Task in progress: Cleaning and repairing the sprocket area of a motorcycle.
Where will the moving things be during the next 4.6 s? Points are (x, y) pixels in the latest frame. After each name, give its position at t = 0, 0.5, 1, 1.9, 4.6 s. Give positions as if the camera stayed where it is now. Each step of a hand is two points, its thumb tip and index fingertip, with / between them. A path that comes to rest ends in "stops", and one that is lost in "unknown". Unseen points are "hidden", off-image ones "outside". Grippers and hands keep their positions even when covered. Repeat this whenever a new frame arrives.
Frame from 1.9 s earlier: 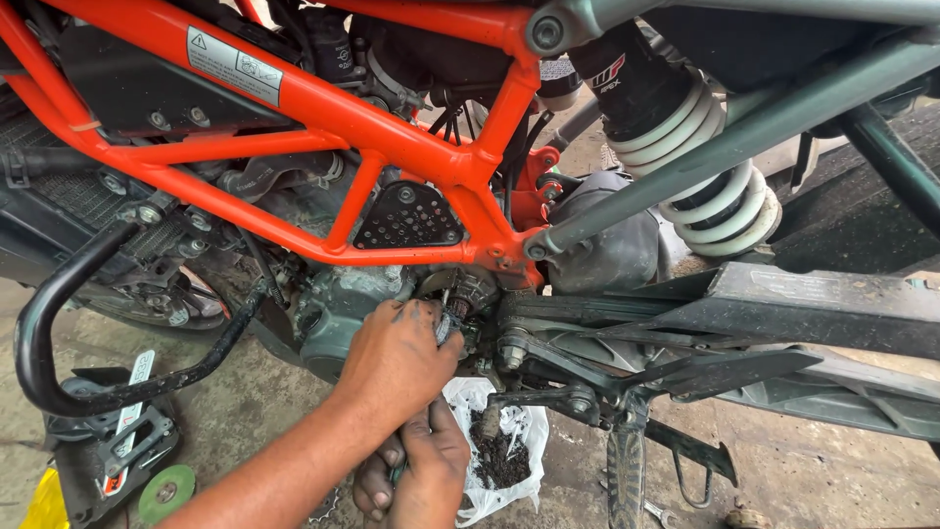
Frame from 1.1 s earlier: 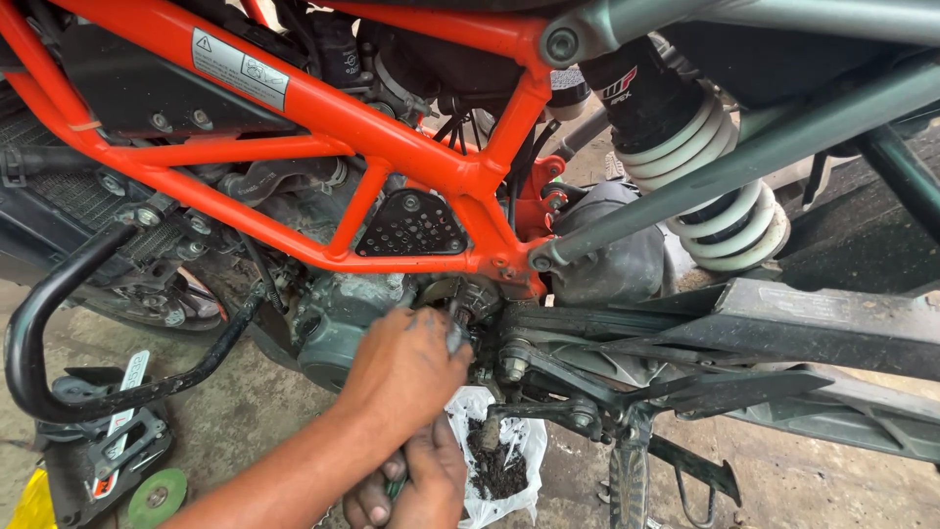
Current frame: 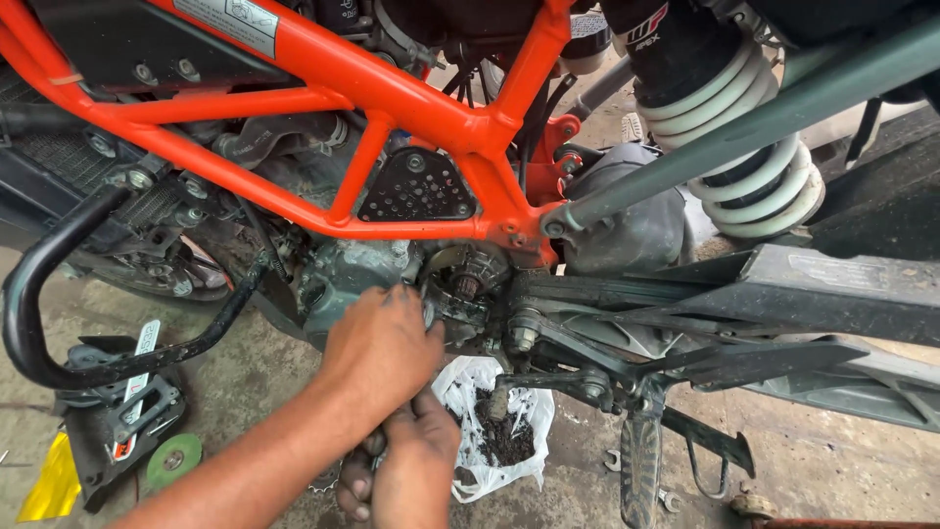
screwdriver with yellow shaft and green handle: (408, 375) (423, 375) (419, 376) (448, 380) (463, 365)
small blue-grey rag: (427, 313) (444, 316) (431, 325) (423, 369) outside
left hand: (439, 326)/(409, 317) (446, 326)/(416, 316) (434, 335)/(409, 320) (407, 381)/(400, 354) outside
right hand: (389, 388)/(376, 384) (392, 393)/(377, 385) (391, 392)/(381, 385) (426, 391)/(423, 374) (440, 382)/(434, 373)

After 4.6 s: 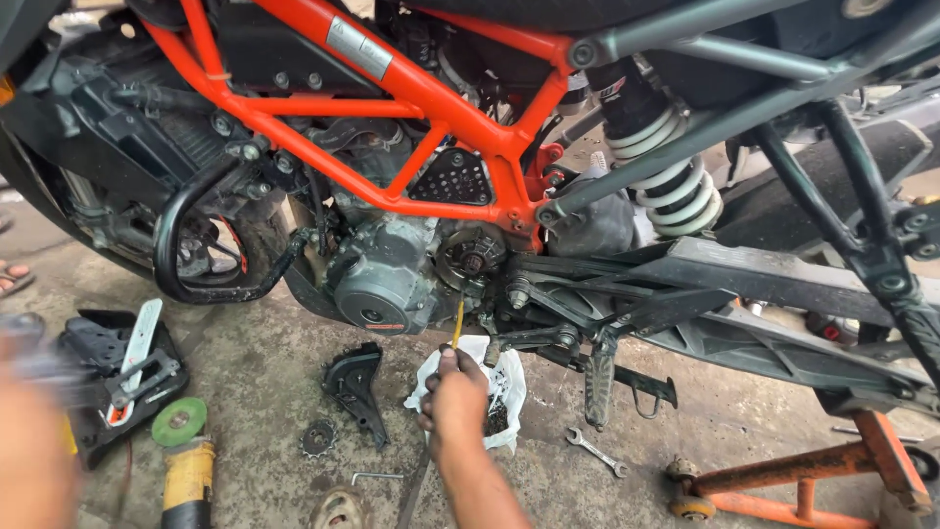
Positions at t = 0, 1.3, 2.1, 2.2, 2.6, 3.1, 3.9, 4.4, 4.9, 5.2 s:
screwdriver with yellow shaft and green handle: (455, 336) (428, 322) (448, 306) (446, 309) (444, 310) (452, 305) (432, 308) (434, 319) (445, 318) (440, 324)
small blue-grey rag: (44, 375) (176, 397) (176, 396) (177, 404) (202, 387) (211, 390) (218, 388) (232, 384) (239, 386) (239, 390)
left hand: (46, 327)/(26, 303) (186, 379)/(156, 354) (185, 382)/(159, 362) (184, 384)/(160, 365) (213, 382)/(194, 358) (226, 388)/(209, 358) (240, 381)/(219, 357) (249, 378)/(234, 355) (260, 381)/(243, 357) (260, 382)/(243, 357)
right hand: (438, 347)/(430, 344) (432, 335)/(418, 333) (434, 324)/(420, 313) (439, 324)/(423, 316) (440, 327)/(426, 317) (450, 318)/(433, 309) (438, 322)/(422, 313) (426, 334)/(426, 328) (418, 343)/(446, 318) (420, 344)/(445, 320)

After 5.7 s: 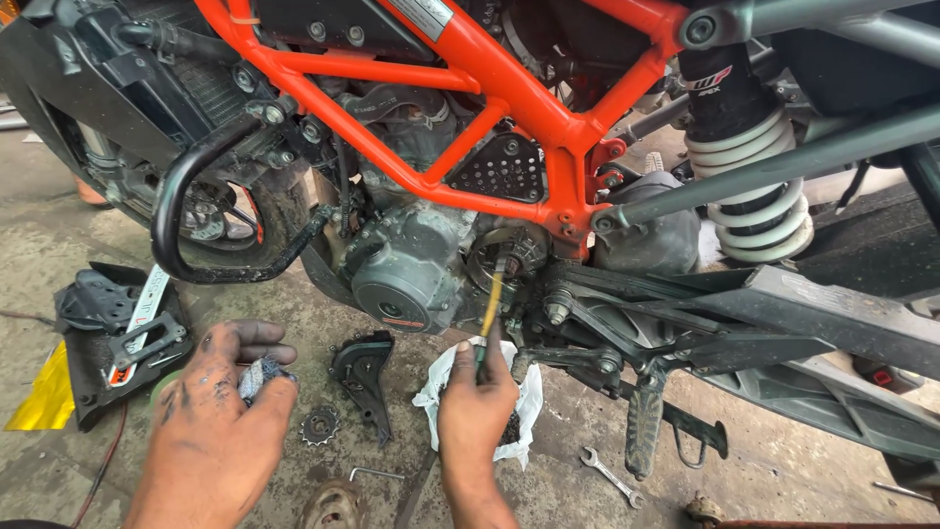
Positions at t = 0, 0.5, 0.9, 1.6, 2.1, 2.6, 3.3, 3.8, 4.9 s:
screwdriver with yellow shaft and green handle: (486, 326) (485, 324) (487, 326) (458, 322) (473, 331) (515, 327) (491, 333) (486, 322) (478, 322)
small blue-grey rag: (261, 378) (262, 377) (262, 380) (276, 381) (259, 379) (253, 387) (246, 387) (245, 392) (240, 396)
left hand: (285, 372)/(268, 346) (285, 372)/(269, 345) (284, 374)/(268, 346) (296, 381)/(285, 348) (279, 380)/(265, 349) (275, 388)/(261, 349) (266, 387)/(252, 354) (264, 390)/(252, 358) (261, 396)/(247, 358)
right hand: (461, 347)/(490, 321) (460, 348)/(490, 322) (453, 350)/(484, 324) (446, 347)/(454, 332) (455, 346)/(471, 330) (515, 346)/(514, 331) (484, 349)/(487, 333) (477, 342)/(478, 332) (492, 335)/(478, 334)

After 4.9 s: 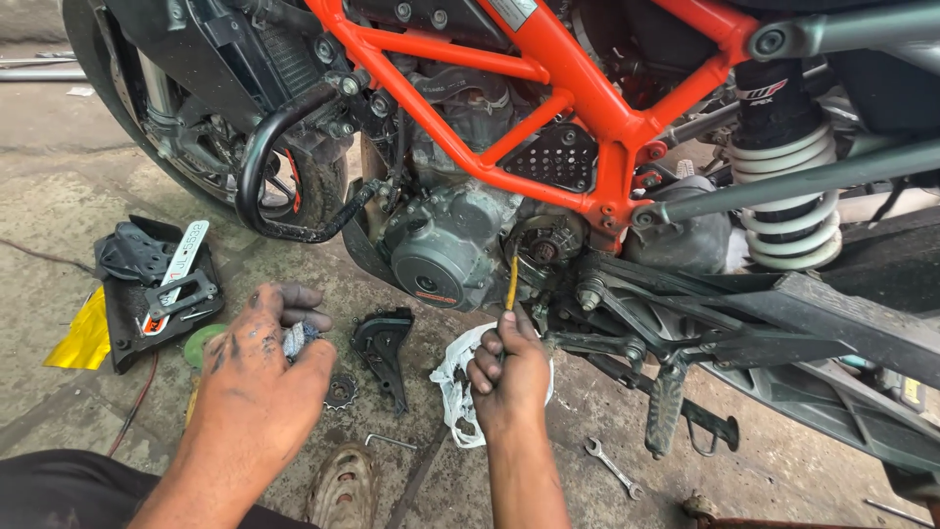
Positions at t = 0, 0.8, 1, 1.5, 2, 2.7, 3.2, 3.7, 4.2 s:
screwdriver with yellow shaft and green handle: (510, 301) (512, 312) (508, 310) (485, 307) (520, 300) (533, 292) (526, 289) (512, 316) (521, 334)
small blue-grey rag: (298, 339) (321, 333) (323, 332) (332, 335) (331, 336) (321, 333) (332, 338) (356, 337) (355, 336)
left hand: (318, 341)/(305, 306) (338, 337)/(327, 303) (341, 338)/(329, 303) (350, 339)/(337, 306) (350, 338)/(337, 304) (340, 333)/(327, 296) (352, 340)/(336, 302) (373, 340)/(357, 301) (373, 342)/(359, 302)
right hand: (521, 315)/(509, 313) (501, 332)/(514, 318) (494, 332)/(514, 312) (464, 323)/(478, 311) (538, 312)/(520, 300) (547, 310)/(537, 300) (544, 309)/(546, 300) (517, 323)/(507, 325) (503, 331)/(497, 338)

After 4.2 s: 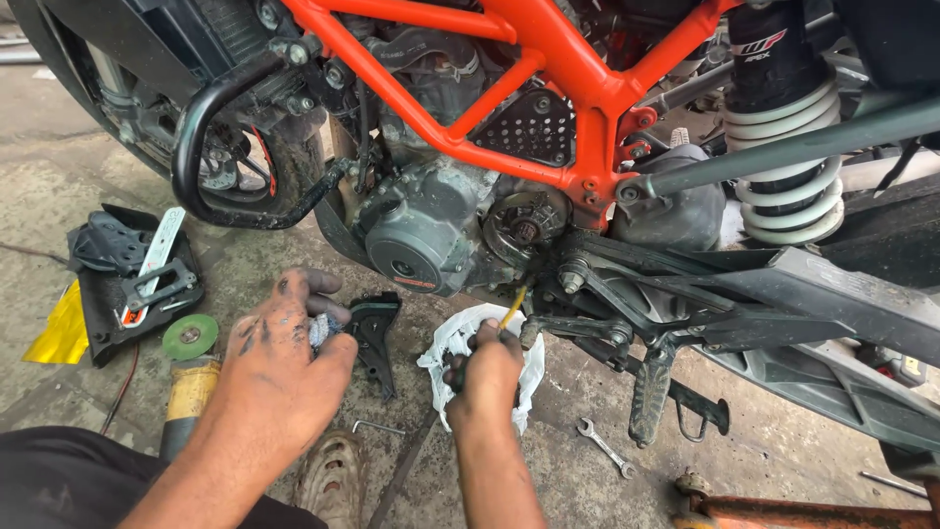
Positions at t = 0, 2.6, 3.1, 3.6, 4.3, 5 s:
screwdriver with yellow shaft and green handle: (507, 319) (495, 315) (504, 300) (514, 318) (506, 337) (538, 439)
right hand: (488, 316)/(482, 323) (483, 344)/(497, 327) (501, 329)/(506, 314) (500, 344)/(501, 334) (499, 353)/(491, 354) (532, 452)/(543, 460)

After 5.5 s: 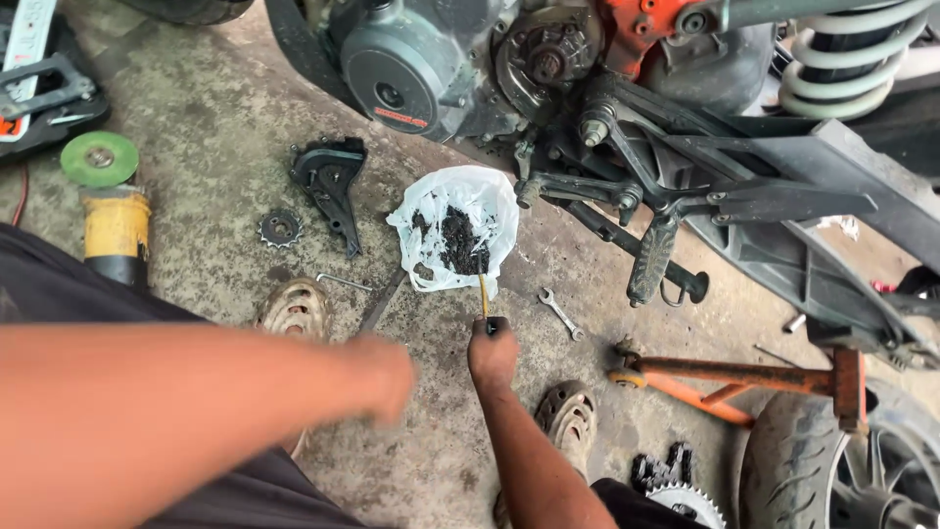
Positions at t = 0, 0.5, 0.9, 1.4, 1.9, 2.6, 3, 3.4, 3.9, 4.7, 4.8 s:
screwdriver with yellow shaft and green handle: (485, 306) (481, 303) (476, 307) (471, 326) (474, 325) (479, 325) (514, 322) (496, 325) (482, 325) (500, 309) (506, 300)
white plastic bag with black grime: (457, 228) (457, 228) (460, 243) stops
left hand: (374, 419)/(386, 390) (448, 307)/(426, 283) (440, 307)/(429, 296) (454, 301)/(441, 299) (460, 288)/(450, 293) (453, 272)/(446, 282) (459, 289)/(462, 279) (460, 299)/(458, 281) (469, 295)/(462, 292) (448, 267)/(429, 259) (447, 264)/(431, 255)
right hand: (480, 316)/(489, 323) (477, 316)/(483, 320) (474, 321)/(480, 323) (473, 337)/(474, 334) (470, 341)/(486, 337) (480, 348)/(494, 346) (510, 340)/(524, 341) (497, 342)/(505, 339) (483, 340)/(490, 338) (489, 334)/(486, 337) (490, 318)/(485, 320)

